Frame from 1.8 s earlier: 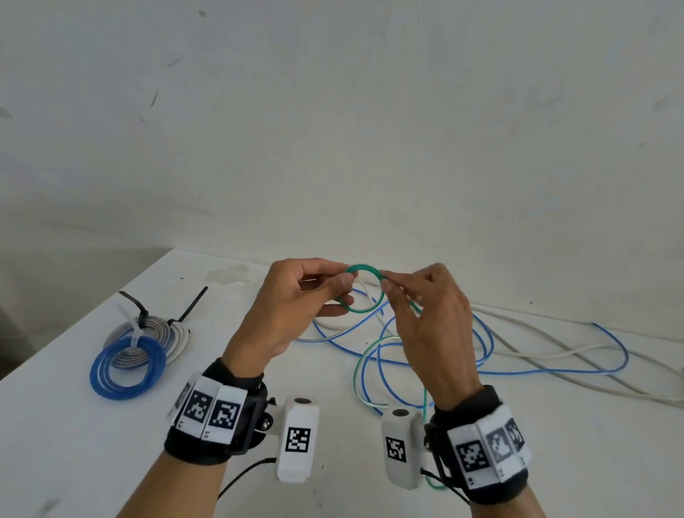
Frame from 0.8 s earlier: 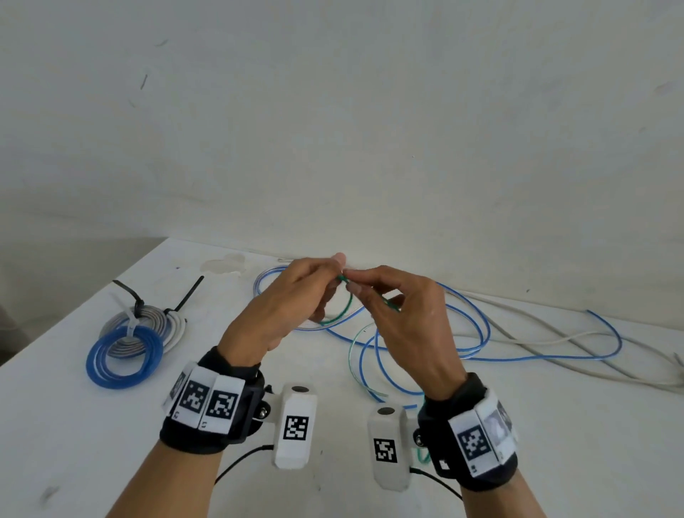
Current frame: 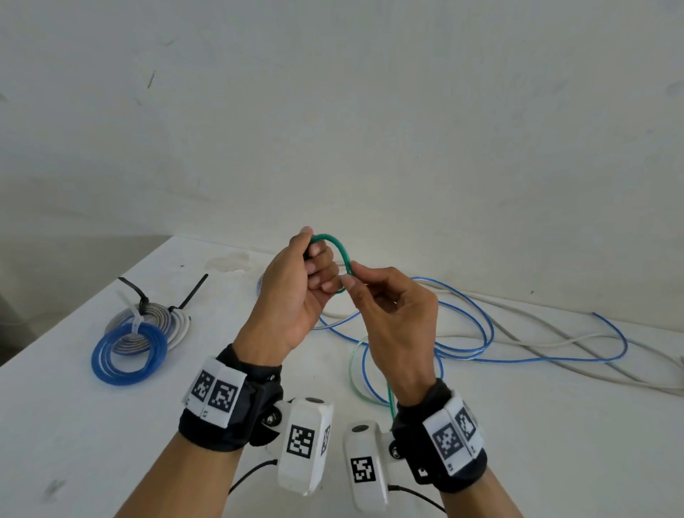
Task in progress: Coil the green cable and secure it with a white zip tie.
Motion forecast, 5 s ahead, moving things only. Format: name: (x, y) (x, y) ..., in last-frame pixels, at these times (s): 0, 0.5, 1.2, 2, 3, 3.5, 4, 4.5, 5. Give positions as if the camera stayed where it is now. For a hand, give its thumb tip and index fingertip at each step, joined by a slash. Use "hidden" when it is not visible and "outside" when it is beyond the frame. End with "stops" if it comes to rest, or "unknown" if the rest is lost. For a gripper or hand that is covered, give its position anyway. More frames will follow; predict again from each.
green cable: (333, 262) (350, 315) (337, 264) (347, 289) (337, 271) (349, 307) (340, 276) (347, 278) (360, 293)
left hand: (310, 232)/(315, 255) (360, 263)/(356, 294) (311, 220)/(317, 260) (337, 240)/(355, 275) (320, 233)/(317, 263) (348, 254)/(358, 288) (330, 234)/(317, 264) (328, 232)/(347, 255) (357, 266)/(365, 269)
right hand: (348, 279)/(350, 268) (368, 293)/(359, 284) (353, 277)/(356, 261) (364, 280)/(360, 265) (353, 276)/(359, 275) (364, 290)/(357, 285) (369, 270)/(371, 270) (370, 275)/(369, 266) (383, 273)/(379, 268)

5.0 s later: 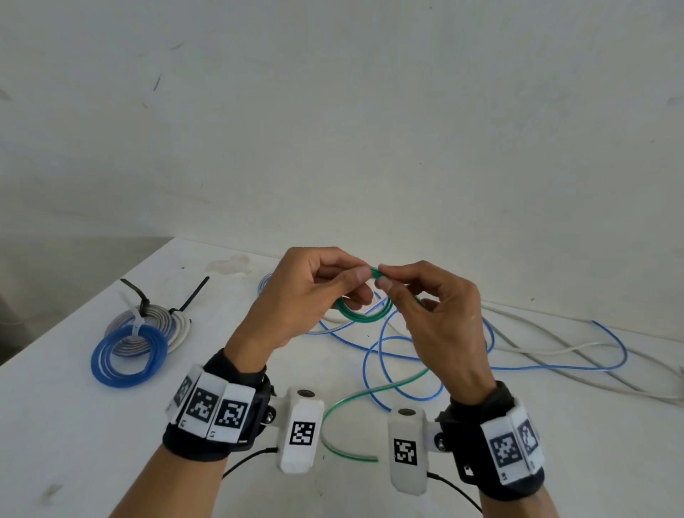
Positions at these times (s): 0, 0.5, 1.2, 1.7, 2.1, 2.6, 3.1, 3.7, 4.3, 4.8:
green cable: (363, 299) (351, 275) (357, 311) (353, 275) (359, 307) (360, 298) (343, 268) (353, 311) (348, 274) (344, 282)
left hand: (360, 272)/(368, 275) (343, 249)/(353, 250) (365, 255)/(357, 298) (339, 238)/(346, 265) (366, 254)/(365, 294) (363, 244)/(365, 287) (329, 225)/(333, 258) (356, 255)/(368, 296) (331, 230)/(348, 271) (338, 238)/(334, 272)
right hand: (386, 279)/(382, 274) (382, 275)/(377, 267) (375, 285)/(371, 275) (379, 272)/(379, 256) (381, 285)/(368, 270) (381, 272)/(372, 263) (363, 278)/(369, 257) (370, 290)/(359, 273) (377, 276)/(377, 256) (388, 275)/(381, 258)

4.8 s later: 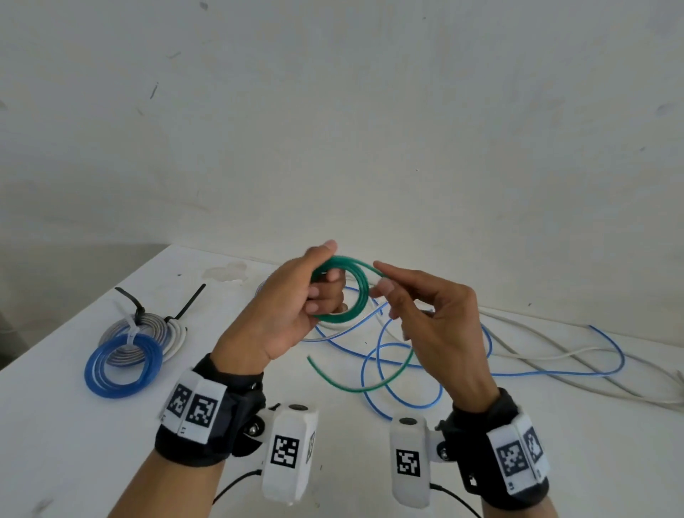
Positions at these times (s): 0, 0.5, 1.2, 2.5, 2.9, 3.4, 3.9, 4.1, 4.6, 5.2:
green cable: (341, 289) (346, 308) (346, 286) (352, 303) (351, 289) (356, 301) (354, 296) (359, 313) (346, 276) (357, 307)
left hand: (335, 246)/(330, 280) (341, 266)/(345, 302) (326, 255)/(339, 276) (348, 257)/(342, 287) (335, 251)/(346, 282) (353, 255)/(348, 292) (336, 256)/(351, 292) (364, 264)/(355, 306) (330, 231)/(325, 270) (343, 252)/(354, 288)
right hand: (385, 282)/(378, 266) (370, 295)/(363, 279) (374, 285)/(373, 270) (383, 286)/(373, 267) (377, 283)/(376, 260) (386, 284)/(377, 264) (387, 283)/(382, 266) (386, 293)/(374, 276) (381, 277)/(375, 263) (379, 290)/(378, 277)

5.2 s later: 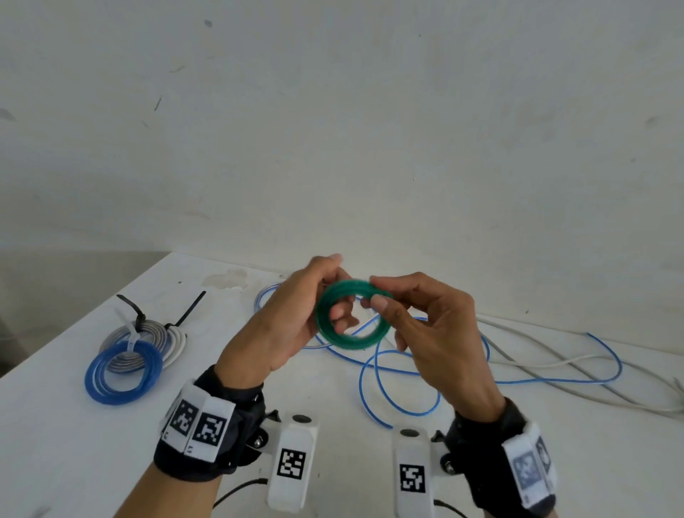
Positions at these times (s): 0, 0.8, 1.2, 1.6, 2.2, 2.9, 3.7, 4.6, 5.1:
green cable: (354, 314) (355, 301) (352, 317) (396, 345) (635, 515) outside (353, 313) (342, 312) (343, 314)
white zip tie: hidden hidden hidden hidden hidden outside (358, 325) (351, 301) (356, 305)
left hand: (341, 260)/(351, 296) (347, 254)/(337, 295) (350, 272)/(344, 314) (401, 301)/(389, 333) (646, 460)/(636, 498) (658, 483)/(635, 509) (337, 286)/(341, 306) (337, 288)/(343, 292) (347, 291)/(356, 293)
right hand: (375, 297)/(375, 285) (370, 296)/(379, 279) (367, 308)/(369, 291) (412, 332)/(415, 317) outside outside (372, 343)/(365, 342) (362, 311)/(349, 337) (364, 318)/(357, 346)

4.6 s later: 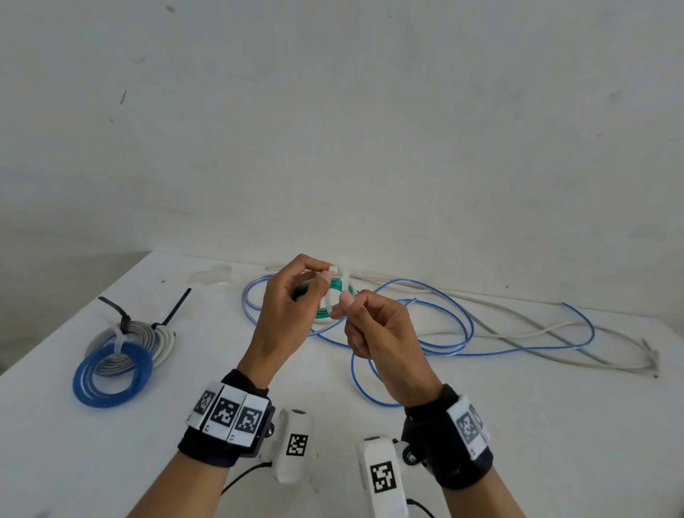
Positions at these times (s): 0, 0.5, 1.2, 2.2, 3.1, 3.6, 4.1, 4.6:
green cable: (329, 298) (331, 300) (337, 304) (348, 310) (375, 338) (380, 335) (375, 342) (374, 345)
white zip tie: (338, 286) (342, 290) (348, 294) (358, 293) (382, 303) (387, 285) stops
left hand: (323, 275)/(329, 278) (333, 277)/(342, 279) (337, 280)/(347, 284) (347, 288)/(357, 294) (372, 308)/(366, 322) (383, 295)/(366, 317) (384, 294)/(366, 321) (379, 299)/(361, 320)
right hand: (348, 295)/(338, 321) (351, 302)/(346, 329) (368, 290)/(364, 316) (371, 282)/(370, 298) (392, 282)/(380, 283) (389, 280)/(384, 282) (384, 281)/(384, 283) (385, 282)/(378, 286)

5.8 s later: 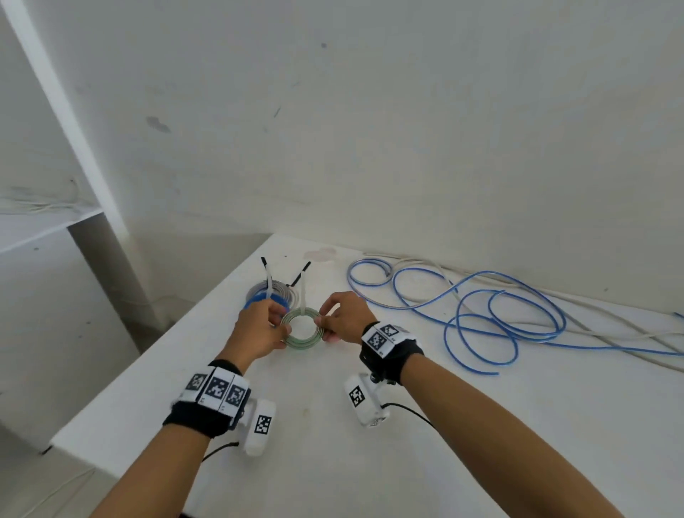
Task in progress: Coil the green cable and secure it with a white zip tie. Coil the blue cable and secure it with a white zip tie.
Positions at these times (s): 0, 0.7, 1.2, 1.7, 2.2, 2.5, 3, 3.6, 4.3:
white zip tie: (302, 298) (307, 318) stops
long blue cable: (481, 315) (481, 315) (499, 273) (497, 278) (507, 267) (511, 263) (495, 268) (497, 258) (499, 260)
left hand: (288, 331)/(284, 316) (429, 339)/(428, 333) (475, 283)/(474, 291) (429, 211)/(441, 222) (398, 201)/(413, 213) (407, 206)/(419, 219) (412, 213)/(423, 224) (417, 228)/(429, 229) (419, 229)/(435, 231)
right hand: (316, 320)/(324, 318) (450, 315)/(481, 313) (508, 264)/(507, 265) (564, 268)/(556, 263) (591, 275)/(590, 269) (571, 280)/(609, 264) (484, 277)/(483, 302) (539, 248)/(547, 223) (588, 239)/(618, 220)

